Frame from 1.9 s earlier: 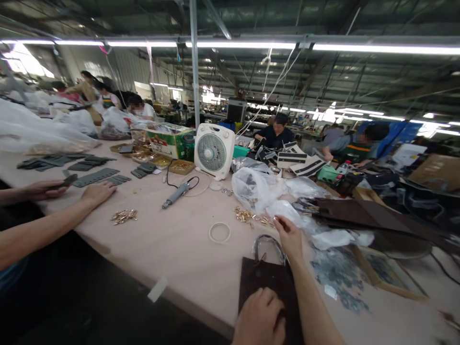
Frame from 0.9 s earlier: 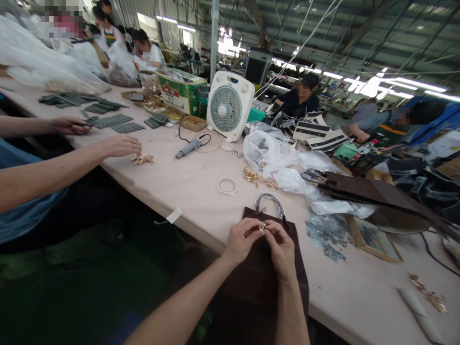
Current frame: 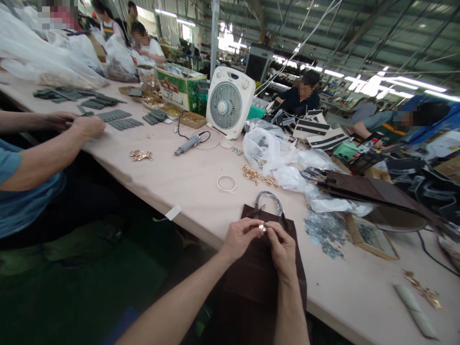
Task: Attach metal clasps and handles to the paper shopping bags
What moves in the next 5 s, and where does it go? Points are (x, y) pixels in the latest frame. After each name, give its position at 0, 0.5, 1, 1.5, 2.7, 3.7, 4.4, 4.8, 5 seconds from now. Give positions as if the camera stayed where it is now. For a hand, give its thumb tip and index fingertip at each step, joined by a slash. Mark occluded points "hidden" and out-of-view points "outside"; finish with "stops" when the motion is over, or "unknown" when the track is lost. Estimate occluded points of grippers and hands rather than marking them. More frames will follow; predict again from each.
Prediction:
dark brown bag with handles: (259, 280) (259, 280) (259, 280) (261, 272) (263, 260) (263, 259) (260, 256) stops
gold twist-lock clasp: (262, 228) (264, 229) (267, 233) (287, 224) (287, 223) (281, 223) (274, 220) stops
left hand: (263, 230)/(264, 224) (266, 235)/(269, 229) (267, 233)/(271, 229) (256, 224)/(253, 206) (255, 207)/(268, 221) (252, 209)/(263, 215) stops
right hand: (269, 230)/(264, 227) (270, 228)/(265, 229) (272, 227)/(262, 223) (286, 228)/(288, 219) (288, 224)/(287, 219) (287, 226)/(286, 221) (280, 223)/(277, 220) (277, 223)/(272, 219) (275, 224)/(271, 219)

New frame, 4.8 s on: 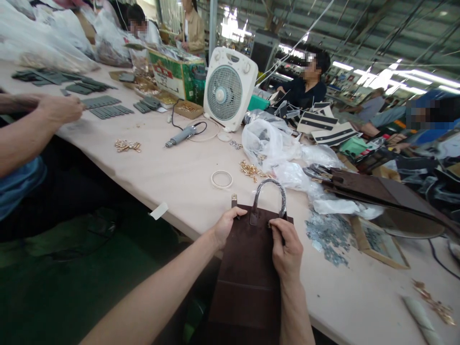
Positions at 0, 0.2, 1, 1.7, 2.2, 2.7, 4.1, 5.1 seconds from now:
dark brown bag with handles: (252, 270) (252, 271) (249, 271) (250, 271) (254, 274) (256, 275) (260, 278) (259, 280)
left hand: (245, 213)/(260, 221) (245, 213)/(260, 221) (247, 212)/(260, 217) (249, 213)/(262, 218) (251, 214)/(264, 219) (250, 214)/(262, 220) (260, 222)/(263, 221) (254, 220)/(264, 227)
right hand: (276, 228)/(270, 223) (274, 230)/(269, 223) (271, 229)/(265, 219) (272, 233)/(265, 220) (275, 235)/(267, 224) (275, 242)/(263, 225) (276, 229)/(277, 224) (274, 235)/(273, 224)

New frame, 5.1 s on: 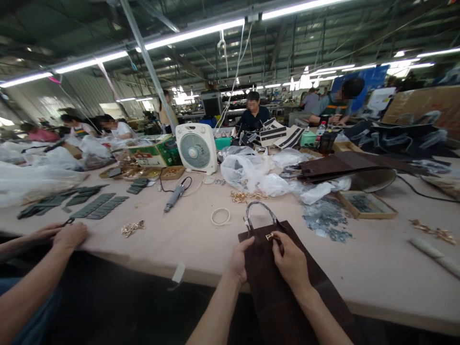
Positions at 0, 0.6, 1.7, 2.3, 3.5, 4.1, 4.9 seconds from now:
dark brown bag with handles: (277, 286) (255, 261) (244, 235) (244, 235) (244, 235) (244, 235) (255, 278)
gold twist-lock clasp: (270, 236) (257, 236) stops
small gold clasp piece: hidden hidden hidden hidden (223, 193) (235, 216) (241, 225)
left hand: (254, 238)/(266, 240) (238, 234)/(233, 221) (231, 236)/(237, 226) (230, 237)/(238, 227) (229, 235)/(233, 221) (223, 230)/(216, 218) (225, 235)/(227, 235)
right hand: (275, 242)/(271, 234) (272, 222)/(275, 214) (229, 190)/(229, 188) (230, 192)/(227, 189) (223, 194)/(221, 195) (231, 221)/(235, 213) (237, 229)/(240, 221)

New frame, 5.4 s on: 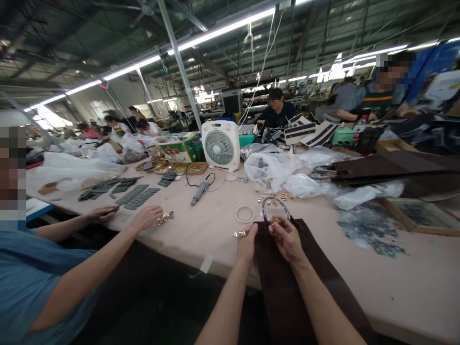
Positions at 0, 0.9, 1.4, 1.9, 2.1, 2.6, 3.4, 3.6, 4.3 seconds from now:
dark brown bag with handles: (291, 278) (288, 257) (299, 265) stops
small gold clasp piece: (272, 221) (293, 196) hidden hidden hidden hidden hidden hidden hidden
left hand: (256, 225)/(259, 226) (259, 232)/(262, 229) (258, 233)/(263, 231) (258, 233)/(264, 232) (258, 234)/(263, 231) (258, 237)/(262, 232) (262, 229)/(263, 226) stops
right hand: (273, 225)/(273, 217) (294, 197)/(293, 194) (269, 189)/(264, 184) (269, 183)/(266, 181) (264, 188)/(260, 189) (261, 189)/(256, 186) (271, 195)/(264, 187) (319, 207)/(313, 197) (364, 227)/(360, 227)

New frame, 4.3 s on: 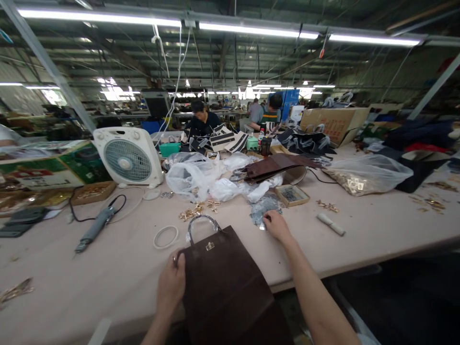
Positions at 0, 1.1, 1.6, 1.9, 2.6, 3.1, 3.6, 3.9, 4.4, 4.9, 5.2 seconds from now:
left hand: (181, 254)/(184, 250) (182, 254)/(185, 250) (181, 254)/(185, 250) (180, 254)/(185, 249) (171, 261)/(180, 255) (172, 257)/(180, 250) (172, 255)/(178, 249) (170, 257)/(177, 250) (169, 258)/(176, 251) (178, 252)/(182, 257) (181, 250)/(182, 256)
right hand: (264, 216)/(263, 216) (254, 208)/(259, 199) (255, 202)/(261, 195) (250, 221)/(252, 209) (244, 213)/(242, 207) (250, 203)/(247, 203) (247, 206)/(247, 204) (251, 209)/(251, 209) (251, 203)/(251, 204) unknown

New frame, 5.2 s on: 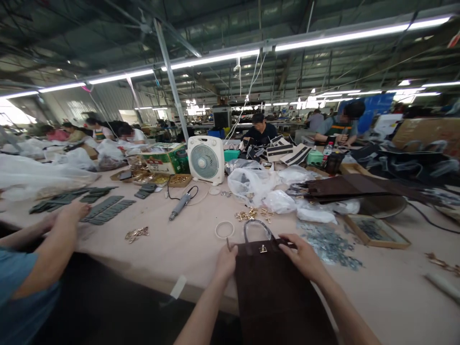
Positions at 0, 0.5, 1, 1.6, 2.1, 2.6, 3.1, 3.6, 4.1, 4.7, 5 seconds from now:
dark brown bag with handles: (277, 290) (272, 276) (280, 284) stops
small gold clasp piece: hidden hidden hidden hidden hidden hidden hidden (266, 211) (264, 212) (221, 259) (208, 282)
left hand: (241, 244)/(240, 250) (247, 239)/(244, 235) (247, 241)/(241, 237) (247, 239)/(242, 236) (238, 242)/(232, 238) (236, 244)/(232, 249) (238, 245)/(238, 252) (236, 245)/(238, 255) (232, 243)/(235, 247) (210, 264)/(218, 254) (203, 286)/(208, 270)
right hand: (283, 244)/(279, 236) (294, 248)/(291, 239) (393, 245)/(385, 240) (354, 248)/(352, 243) (350, 253)/(344, 248) (345, 251)/(338, 242) (420, 238)/(419, 233) (274, 216)/(269, 214) (264, 217)/(263, 214) (218, 266)/(221, 257) (207, 287)/(204, 284)

